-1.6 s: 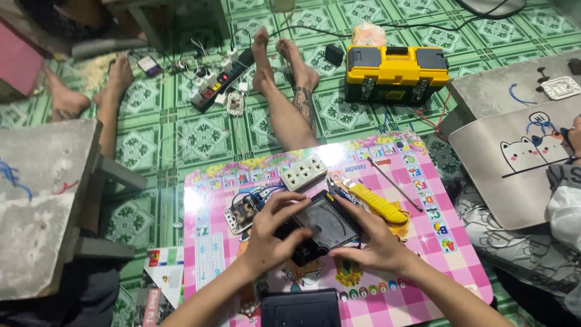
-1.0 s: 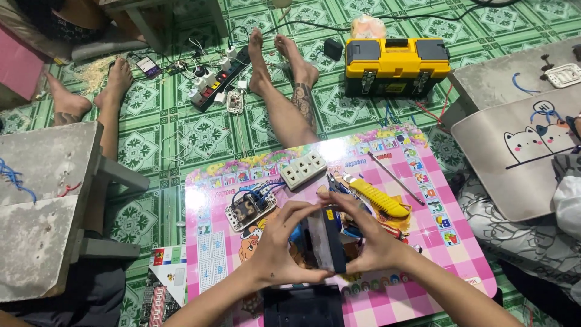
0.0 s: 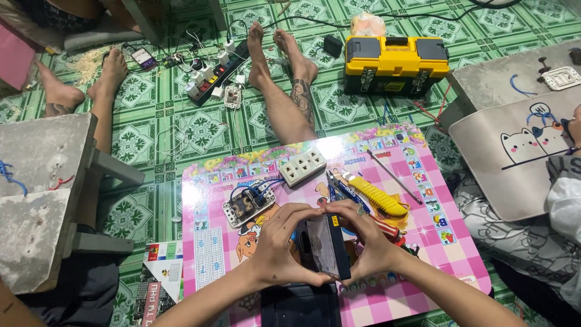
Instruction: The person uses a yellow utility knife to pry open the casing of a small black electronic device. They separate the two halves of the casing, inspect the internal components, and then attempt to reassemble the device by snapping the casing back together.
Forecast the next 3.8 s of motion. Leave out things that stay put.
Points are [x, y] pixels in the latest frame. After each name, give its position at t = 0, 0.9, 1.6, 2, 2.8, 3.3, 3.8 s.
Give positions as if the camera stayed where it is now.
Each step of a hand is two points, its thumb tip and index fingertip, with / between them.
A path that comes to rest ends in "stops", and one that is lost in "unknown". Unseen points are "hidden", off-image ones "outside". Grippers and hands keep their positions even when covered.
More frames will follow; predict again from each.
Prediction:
black analog multimeter: [326, 246] [323, 234] [326, 233] [327, 228] [326, 232] [322, 243] [332, 250]
left hand: [333, 273]/[319, 214] [330, 268]/[315, 199] [325, 253]/[312, 202] [327, 264]/[315, 190] [321, 263]/[317, 198] [317, 275]/[311, 207] [322, 256]/[315, 210]
right hand: [341, 287]/[327, 209] [332, 268]/[330, 194] [328, 268]/[321, 200] [329, 268]/[327, 191] [328, 269]/[324, 201] [330, 280]/[320, 214] [343, 249]/[317, 199]

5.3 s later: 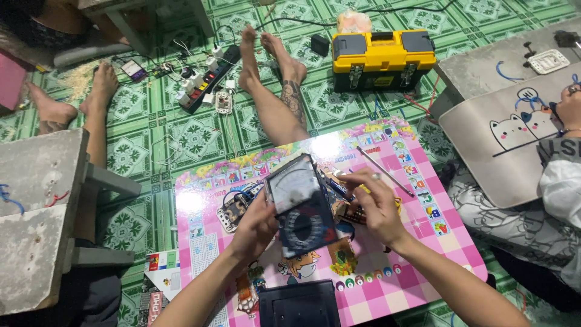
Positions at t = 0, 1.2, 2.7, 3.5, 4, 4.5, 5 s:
black analog multimeter: [301, 206] [283, 227] [296, 221] [299, 216] [313, 218] [324, 228] [326, 235]
left hand: [275, 207]/[283, 177] [253, 190]/[279, 176] [307, 240]/[291, 188] [307, 236]/[290, 183] [315, 244]/[302, 182] [318, 247]/[297, 180] [315, 235]/[307, 194]
right hand: [353, 188]/[336, 177] [354, 190]/[354, 175] [353, 189]/[351, 179] [318, 251]/[317, 183] [315, 258]/[315, 183] [331, 268]/[313, 182] [342, 262]/[312, 213]

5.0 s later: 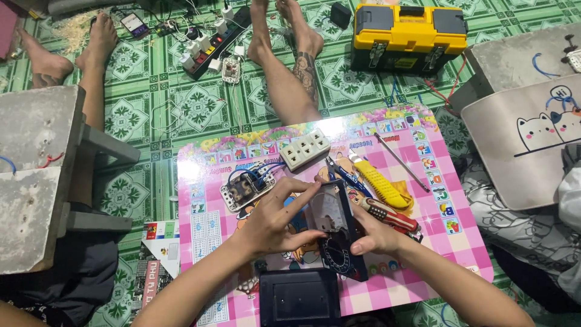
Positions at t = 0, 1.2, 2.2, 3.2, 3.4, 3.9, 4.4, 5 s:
black analog multimeter: [336, 229] [335, 219] [334, 214] [337, 226] [337, 225] [335, 221] [331, 222] [328, 224]
left hand: [325, 229]/[322, 185] [329, 228]/[313, 173] [323, 232]/[299, 183] [332, 246]/[303, 198] [331, 245]/[304, 197] [330, 231]/[311, 180] [324, 227]/[313, 189] [316, 225]/[308, 184]
right hand: [348, 258]/[321, 203] [367, 233]/[330, 214] [352, 225]/[333, 220] [363, 234]/[325, 220] [360, 231]/[329, 224] [346, 238]/[322, 215] [331, 251]/[323, 198] [329, 252]/[326, 195]

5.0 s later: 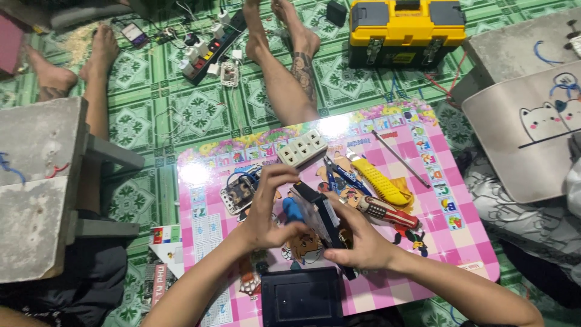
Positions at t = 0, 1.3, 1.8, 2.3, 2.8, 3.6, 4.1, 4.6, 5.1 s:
black analog multimeter: [324, 224] [324, 225] [324, 225] [330, 212] [315, 214] [318, 212] [293, 212] [310, 221] [296, 206]
yellow utility knife: [379, 180] [379, 180] [379, 180] [379, 180] [379, 180] [379, 180] [374, 179] [388, 170] [396, 205]
left hand: [310, 226]/[301, 186] [298, 189]/[312, 179] [297, 189]/[307, 184] [311, 207]/[312, 184] [317, 228]/[296, 192] [320, 234]/[304, 176] [294, 216]/[298, 173] [315, 246]/[310, 201] [298, 228]/[302, 199]
right hand: [327, 252]/[323, 195] [326, 255]/[321, 196] [325, 255]/[320, 195] [326, 241]/[323, 188] [313, 248]/[317, 191] [307, 245]/[314, 185] [365, 187]/[364, 169] [386, 184]/[379, 164] [378, 212]/[386, 184]

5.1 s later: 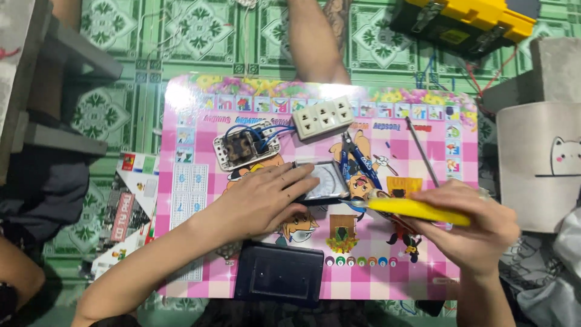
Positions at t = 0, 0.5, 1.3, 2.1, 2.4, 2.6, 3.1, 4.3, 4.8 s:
black analog multimeter: [309, 184] [304, 190] [304, 193] [302, 209] [305, 201] [305, 200] [304, 200] [305, 195] [305, 193]
yellow utility knife: [413, 209] [380, 235] [378, 242] [400, 208] [393, 249] [378, 248] [375, 249] [370, 247] [373, 240]
left hand: [305, 211]/[317, 178] [310, 218]/[309, 186] [312, 221]/[280, 214] [310, 225]/[292, 220] [318, 223]/[286, 218] [315, 224]/[284, 220] [312, 225]/[288, 221] [320, 220]/[285, 219] [315, 220]/[291, 214]
right hand: [404, 220]/[428, 194] [380, 243]/[385, 234] [393, 246]/[359, 220] [377, 217]/[376, 193] [388, 258]/[374, 226] [376, 257]/[357, 225] [371, 260]/[352, 224] [348, 247]/[339, 221] [364, 250]/[349, 215]

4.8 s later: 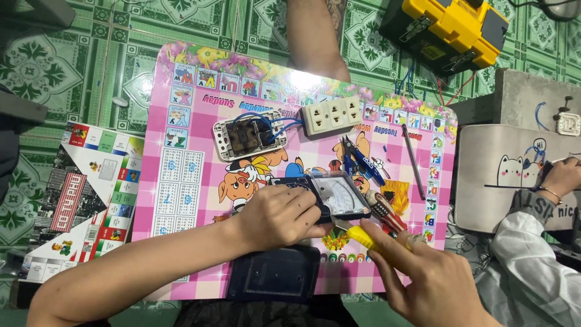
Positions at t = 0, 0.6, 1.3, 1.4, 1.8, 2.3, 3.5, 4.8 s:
black analog multimeter: [322, 197] [327, 196] [321, 188] [323, 189] [329, 196] [330, 204] [339, 221] [334, 224]
yellow utility knife: [370, 243] [370, 241] [382, 173] [382, 175] [402, 186] stops
left hand: [334, 225]/[304, 217] [337, 225]/[301, 214] [332, 217]/[299, 205] [330, 217]/[300, 205] [325, 237]/[312, 225] [333, 248]/[317, 222] [337, 261]/[315, 244] [333, 260]/[358, 193]
right hand: [374, 255]/[364, 221] [370, 247]/[358, 223] [385, 181]/[390, 165] [384, 182]/[387, 165] [332, 235]/[339, 178] [322, 220]/[332, 199] [331, 269]/[333, 247] [340, 236]/[345, 240]

